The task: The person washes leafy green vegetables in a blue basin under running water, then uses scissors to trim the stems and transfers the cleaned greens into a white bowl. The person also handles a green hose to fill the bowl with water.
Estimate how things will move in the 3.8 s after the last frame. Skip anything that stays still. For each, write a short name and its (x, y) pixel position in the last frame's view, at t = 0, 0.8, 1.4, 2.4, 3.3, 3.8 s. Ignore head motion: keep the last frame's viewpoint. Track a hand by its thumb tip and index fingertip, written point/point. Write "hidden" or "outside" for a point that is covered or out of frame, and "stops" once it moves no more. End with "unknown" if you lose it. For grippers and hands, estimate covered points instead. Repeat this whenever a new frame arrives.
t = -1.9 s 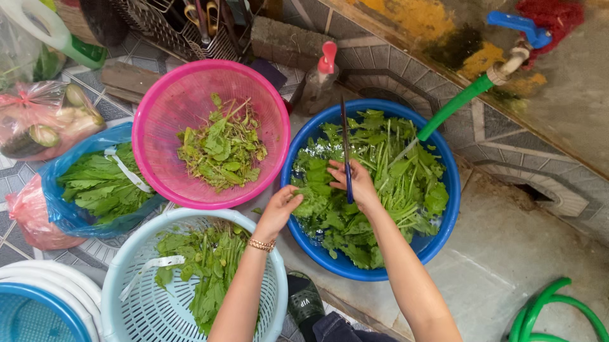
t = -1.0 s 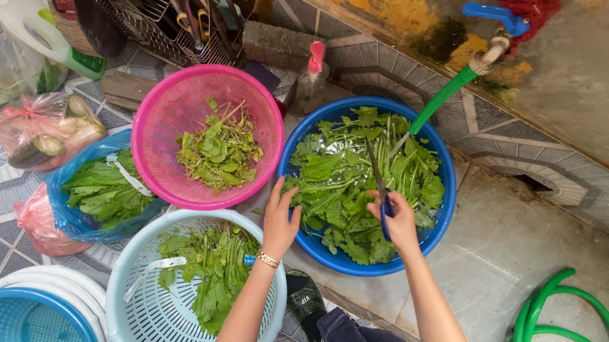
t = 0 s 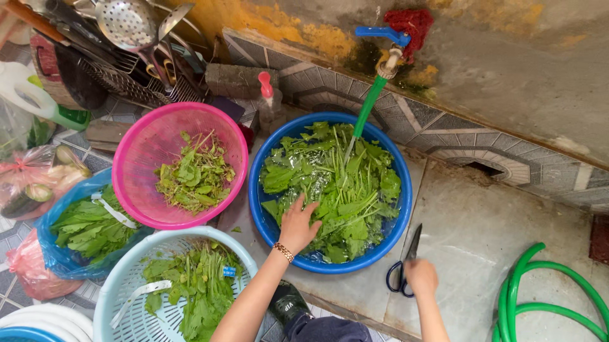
pile of wet leafy greens: (331, 190) (328, 186) (328, 188) (321, 190) (327, 191) (290, 161)
left hand: (319, 224)/(316, 203) (308, 212)/(297, 187) (293, 185)/(272, 163) (302, 211)/(276, 177) (304, 227)/(302, 206) (229, 224)/(224, 203)
right hand: (405, 258)/(411, 261) (313, 199)/(323, 180) (348, 171)/(370, 148) (337, 193)/(355, 173) (317, 206)/(323, 191) (305, 194)/(302, 177)

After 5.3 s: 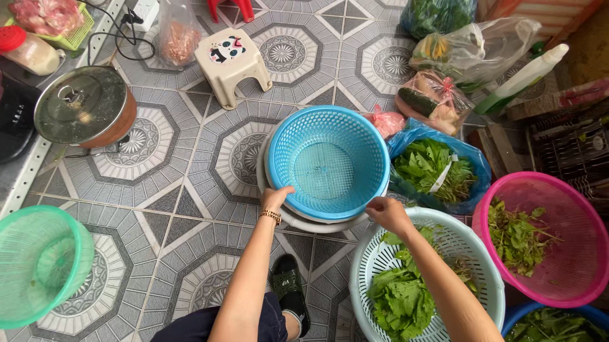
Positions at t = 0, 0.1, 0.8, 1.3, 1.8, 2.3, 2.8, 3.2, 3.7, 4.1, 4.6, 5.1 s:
white plastic bowl: (319, 195) (319, 195) (324, 171) (380, 125) (445, 176) (490, 153) outside outside outside outside outside outside
blue colander nested in white basket: (328, 162) (326, 159) (176, 144) (222, 172) (246, 199) (246, 199) (246, 199) hidden hidden hidden hidden hidden
left hand: (293, 189)/(282, 190) (290, 184)/(285, 183) (205, 196)/(209, 196) (242, 191)/(252, 195) (287, 156)/(301, 141) (321, 143)/(317, 125) (465, 203)/(464, 187) (608, 288)/(608, 262) outside outside outside outside
right hand: (368, 210)/(369, 206) (373, 205)/(373, 202) (340, 213)/(336, 218) (406, 193)/(406, 188) (524, 229)/(574, 205) (567, 231)/(577, 220) outside outside outside outside outside outside

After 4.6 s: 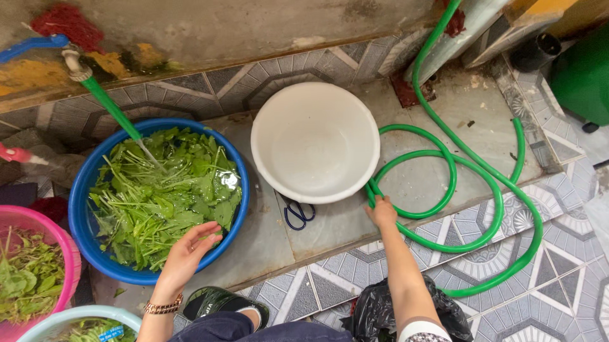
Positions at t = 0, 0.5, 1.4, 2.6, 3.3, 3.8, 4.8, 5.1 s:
long green hose: (452, 190) (452, 187) (456, 180) (425, 182) (425, 180) (413, 180) stops
left hand: (212, 239)/(216, 225) (224, 239)/(227, 228) (223, 244)/(227, 231) (230, 243)/(233, 231) (233, 236)/(236, 226) (252, 219)/(254, 209) (224, 233)/(225, 223) (215, 247)/(216, 236)
right hand: (367, 206)/(376, 196) (362, 204)/(382, 186) (377, 195)/(394, 181) (300, 175)/(306, 158) (297, 183)/(308, 162) outside (434, 16)/(428, 20) (314, 167)/(318, 153)

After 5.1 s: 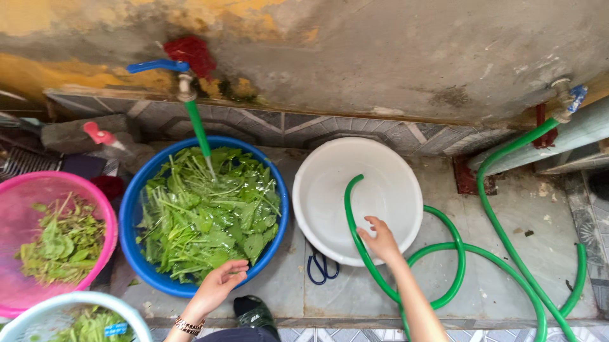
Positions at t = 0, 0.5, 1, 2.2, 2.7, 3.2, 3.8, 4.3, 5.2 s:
pile of wet leafy greens: (207, 215) (207, 215) (200, 221) (201, 218) (186, 218) (210, 218) (170, 232) (170, 232) (199, 226)
handful of leafy greens: hidden hidden hidden hidden hidden hidden (190, 206) (249, 178) (294, 195)
left hand: (242, 277)/(245, 265) (183, 282)/(184, 268) (194, 246)/(164, 223) (193, 223)/(189, 222) (168, 234)/(156, 226) (206, 242)/(186, 223) (156, 233)/(164, 215) (175, 244)/(171, 232) (173, 237)/(139, 233)
right hand: (358, 230)/(366, 216) (269, 248)/(271, 234) (209, 227)/(219, 195) (199, 226)/(220, 203) (224, 212)/(235, 197) (220, 232)/(231, 205) (170, 242)/(187, 203) (230, 207)/(247, 179) (217, 204)/(235, 175)

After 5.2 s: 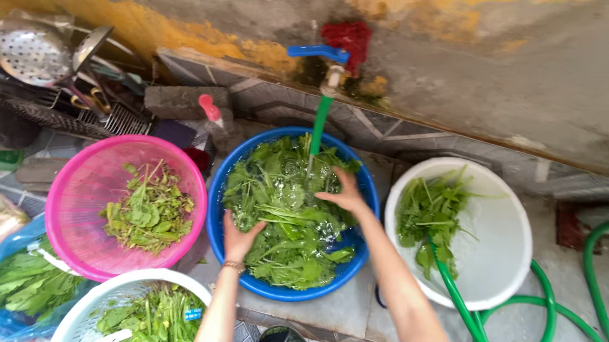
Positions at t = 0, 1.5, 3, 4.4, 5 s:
pile of wet leafy greens: (290, 214) (284, 240) (291, 211) (295, 204) (288, 200)
handful of leafy greens: hidden (283, 208) (447, 225) (447, 225) hidden
handful of leafy greens: hidden hidden hidden (501, 185) (454, 220)
left hand: (265, 220)/(228, 207) (258, 228)/(279, 221) (267, 222)/(235, 216) (298, 278)/(281, 242) (256, 218)/(260, 209)
right hand: (318, 196)/(337, 166) (295, 231)/(308, 201) (311, 216)/(332, 186) (476, 218)/(492, 210) (313, 173)/(322, 148)

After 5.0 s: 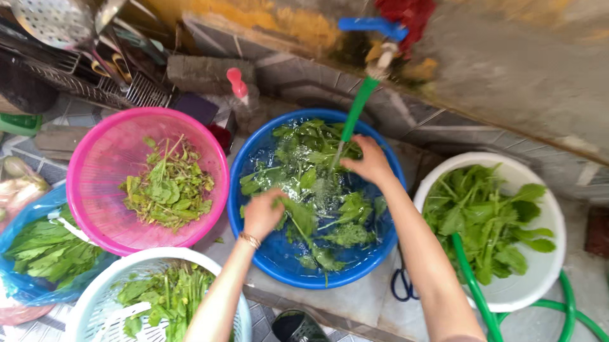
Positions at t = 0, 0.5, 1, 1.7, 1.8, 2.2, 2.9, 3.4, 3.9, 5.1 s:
pile of wet leafy greens: (312, 190) (312, 199) (316, 225) (336, 237) (333, 235) (328, 227) (380, 196) outside (477, 216) (477, 216)
left hand: (279, 207)/(283, 197) (291, 193)/(269, 162) (288, 226)/(276, 212) (314, 229)/(296, 224) (318, 230)/(299, 227) (311, 226)/(308, 221) (312, 237)/(304, 210) (334, 260)/(326, 235) (296, 275)/(290, 248) outside
right hand: (341, 164)/(352, 137) (293, 182)/(291, 158) (309, 210)/(308, 197) (344, 220)/(350, 198) (341, 223)/(350, 202) (330, 230)/(341, 209) (392, 224)/(395, 202) (598, 263)/outside (561, 235)/(567, 235) (247, 278)/(242, 274)

